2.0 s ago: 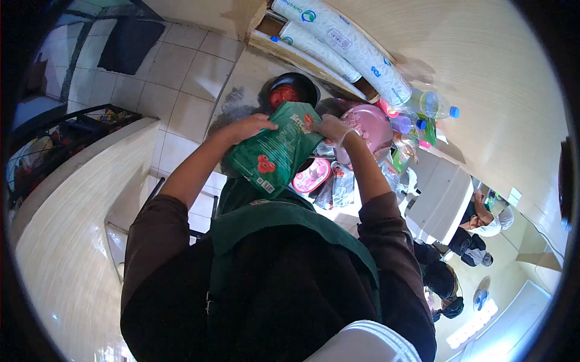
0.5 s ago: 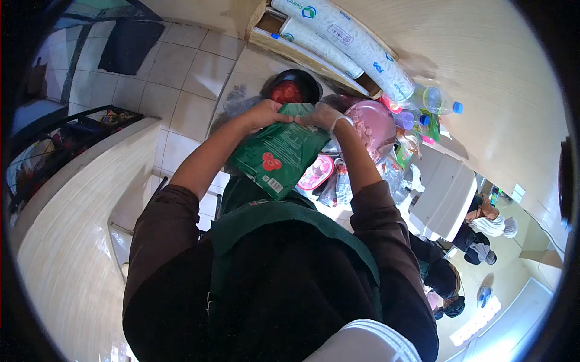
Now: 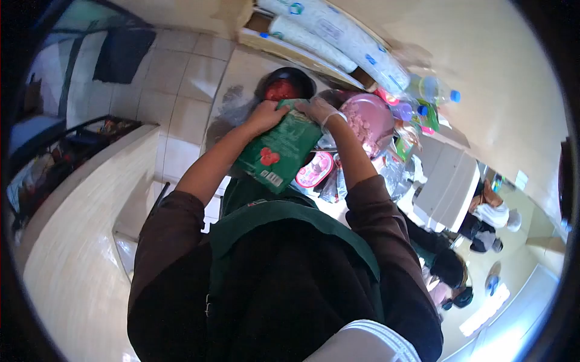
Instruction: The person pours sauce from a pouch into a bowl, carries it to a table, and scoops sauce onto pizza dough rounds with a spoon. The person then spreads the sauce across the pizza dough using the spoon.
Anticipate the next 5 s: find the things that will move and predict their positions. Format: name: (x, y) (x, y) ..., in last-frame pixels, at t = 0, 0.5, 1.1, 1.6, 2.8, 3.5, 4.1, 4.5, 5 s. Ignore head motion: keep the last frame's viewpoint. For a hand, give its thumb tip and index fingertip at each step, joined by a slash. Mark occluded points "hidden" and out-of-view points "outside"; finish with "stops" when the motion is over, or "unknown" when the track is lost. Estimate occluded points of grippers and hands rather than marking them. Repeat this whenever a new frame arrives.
green sauce pouch: (280, 147) (295, 153) (380, 198) (382, 184) stops
sauce bowl partly covered with plastic wrap: hidden hidden (290, 142) (287, 139) (341, 202) (376, 290) (381, 293) (385, 293) (390, 293)
left hand: (290, 107)/(284, 114) (301, 119)/(301, 123) (263, 154)/(256, 148) (265, 128)/(264, 126) (354, 185)/(347, 183) (390, 288)/(381, 287) (396, 295)/(390, 293) (398, 296)/(393, 293) (401, 296)/(398, 290)
right hand: (290, 111)/(306, 109) (337, 144)/(332, 137) (395, 218)/(391, 214) (376, 201)/(375, 199) (369, 228)/(366, 219) (385, 311)/(385, 309) (380, 311)/(379, 312) (384, 313)/(385, 313) (386, 305)/(386, 304)

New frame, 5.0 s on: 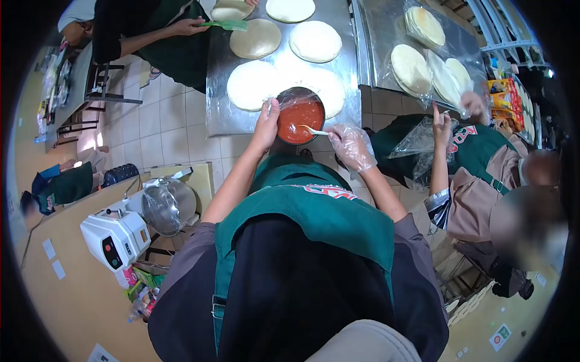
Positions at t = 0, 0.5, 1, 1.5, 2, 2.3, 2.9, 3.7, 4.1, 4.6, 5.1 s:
sauce bowl partly covered with plastic wrap: (299, 116) (293, 88) (279, 92) (295, 91) (279, 92) (284, 91) (291, 87) (267, 90) (237, 102) (235, 99) (227, 105)
pale sauce spoon: (316, 131) (324, 94) (332, 92) (312, 97) (326, 88) (324, 85) (321, 90) (282, 89) (266, 74) (244, 83) (252, 76)
left hand: (272, 100)/(277, 96) (266, 76)/(273, 78) (253, 82)/(262, 82) (270, 80)/(271, 80) (254, 84)/(261, 86) (259, 81)/(262, 84) (264, 76)/(270, 77) (238, 86)/(243, 86) (209, 106)/(219, 104) (207, 104)/(214, 104) (202, 110)/(209, 110)
right hand: (334, 134)/(330, 132) (341, 100)/(337, 100) (347, 99)/(346, 97) (326, 100)/(326, 102) (338, 92)/(336, 91) (337, 90)/(335, 91) (333, 93)/(331, 97) (297, 88)/(298, 91) (279, 73)/(280, 76) (256, 76)/(258, 77) (264, 73)/(265, 74)

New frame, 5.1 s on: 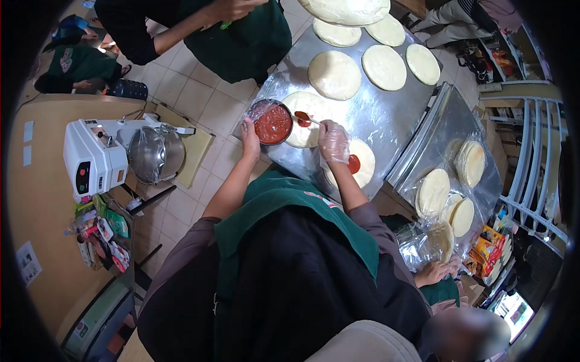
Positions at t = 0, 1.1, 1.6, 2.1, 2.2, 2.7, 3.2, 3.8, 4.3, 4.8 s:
sauce bowl partly covered with plastic wrap: (269, 122) (266, 116) (293, 107) (298, 84) (300, 79) (320, 69) (310, 69) (306, 67) (345, 65) (361, 62)
pale sauce spoon: (311, 119) (310, 119) (309, 116) (345, 71) (348, 68) (343, 81) (345, 66) (350, 69) (361, 78) (398, 68)
left hand: (246, 117)/(251, 115) (241, 111)/(248, 111) (268, 96)/(271, 97) (277, 73)/(277, 79) (280, 68)/(279, 74) (301, 55)/(299, 62) (290, 58)/(284, 66) (287, 58)/(282, 63) (330, 51)/(320, 59) (349, 47)/(336, 54)
right hand: (323, 126)/(323, 126) (319, 127)/(321, 125) (320, 121)/(319, 124) (355, 79)/(355, 80) (357, 77)/(357, 76) (354, 89)/(350, 93) (357, 77)/(358, 75) (361, 77)/(361, 78) (372, 87)/(368, 92) (406, 74)/(406, 77)

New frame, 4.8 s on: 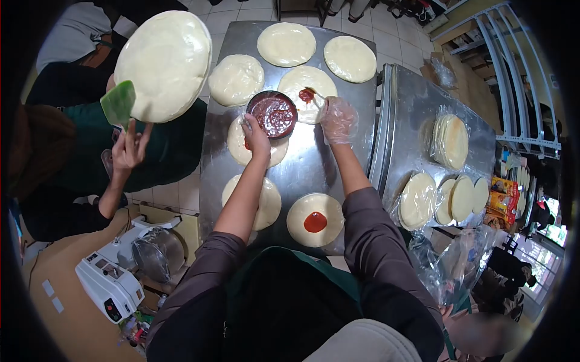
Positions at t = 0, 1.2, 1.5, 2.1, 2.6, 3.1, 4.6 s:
sauce bowl partly covered with plastic wrap: (272, 115) (285, 101) (284, 98) (298, 85) (321, 56) (333, 52) (312, 48)
pale sauce spoon: (314, 100) (303, 104) (318, 99) (314, 90) (365, 57) (347, 62) (357, 51)
left hand: (246, 114)/(244, 120) (261, 97)/(260, 101) (260, 95)/(257, 104) (275, 80)/(272, 84) (300, 49)/(297, 58) (316, 42)/(307, 49) (292, 39)/(288, 46)
right hand: (327, 101)/(329, 104) (320, 107)/(321, 111) (330, 104)/(329, 105) (330, 93)/(331, 98) (375, 66)/(377, 70) (358, 66)/(359, 68) (368, 56)/(368, 60)

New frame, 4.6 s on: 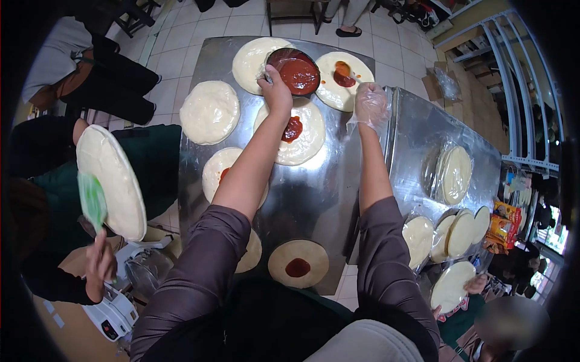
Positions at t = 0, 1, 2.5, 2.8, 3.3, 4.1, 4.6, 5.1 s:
sauce bowl partly covered with plastic wrap: (293, 73) (237, 68) (219, 77) (207, 85) (199, 105) (188, 141) (185, 140) (188, 132)
pale sauce spoon: (351, 76) (254, 61) (275, 60) (267, 54) (217, 111) (196, 133) (199, 128) (189, 126)
left hand: (267, 65)/(265, 71) (207, 71)/(211, 78) (190, 82)/(200, 91) (178, 93)/(189, 98) (159, 133)/(164, 131) (154, 145)/(151, 139) (150, 147)/(156, 139) (155, 144)/(155, 142)
right hand: (364, 83)/(364, 87) (269, 61)/(273, 64) (285, 63)/(289, 68) (277, 61)/(282, 65) (220, 110)/(227, 115) (206, 133)/(212, 136) (207, 129)/(212, 133) (200, 128)/(206, 126)

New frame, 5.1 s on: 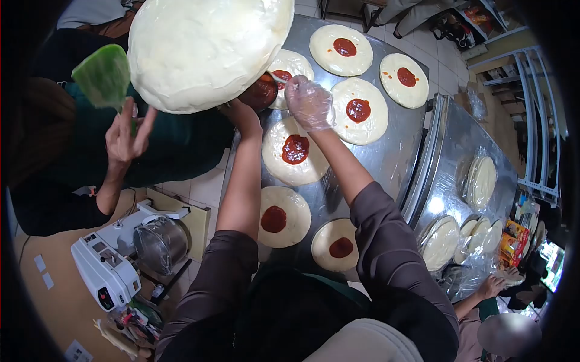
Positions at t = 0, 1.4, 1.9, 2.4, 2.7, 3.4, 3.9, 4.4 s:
sauce bowl partly covered with plastic wrap: (259, 91) (283, 132) (308, 209) (244, 311) outside outside outside (169, 360)
pale sauce spoon: (278, 80) (307, 137) (332, 240) (260, 333) (232, 346) outside (181, 361) (171, 350)
left hand: (223, 94)/(217, 95) (247, 134)/(258, 126) (269, 198)/(287, 182) (218, 307)/(222, 281) (205, 356)/(204, 340) outside outside outside/(178, 355)
right hand: (292, 83)/(296, 84) (325, 147)/(330, 150) (350, 257)/(354, 256) (272, 335)/(267, 331) outside outside/(186, 361) (163, 350)/(164, 345) (146, 322)/(146, 317)

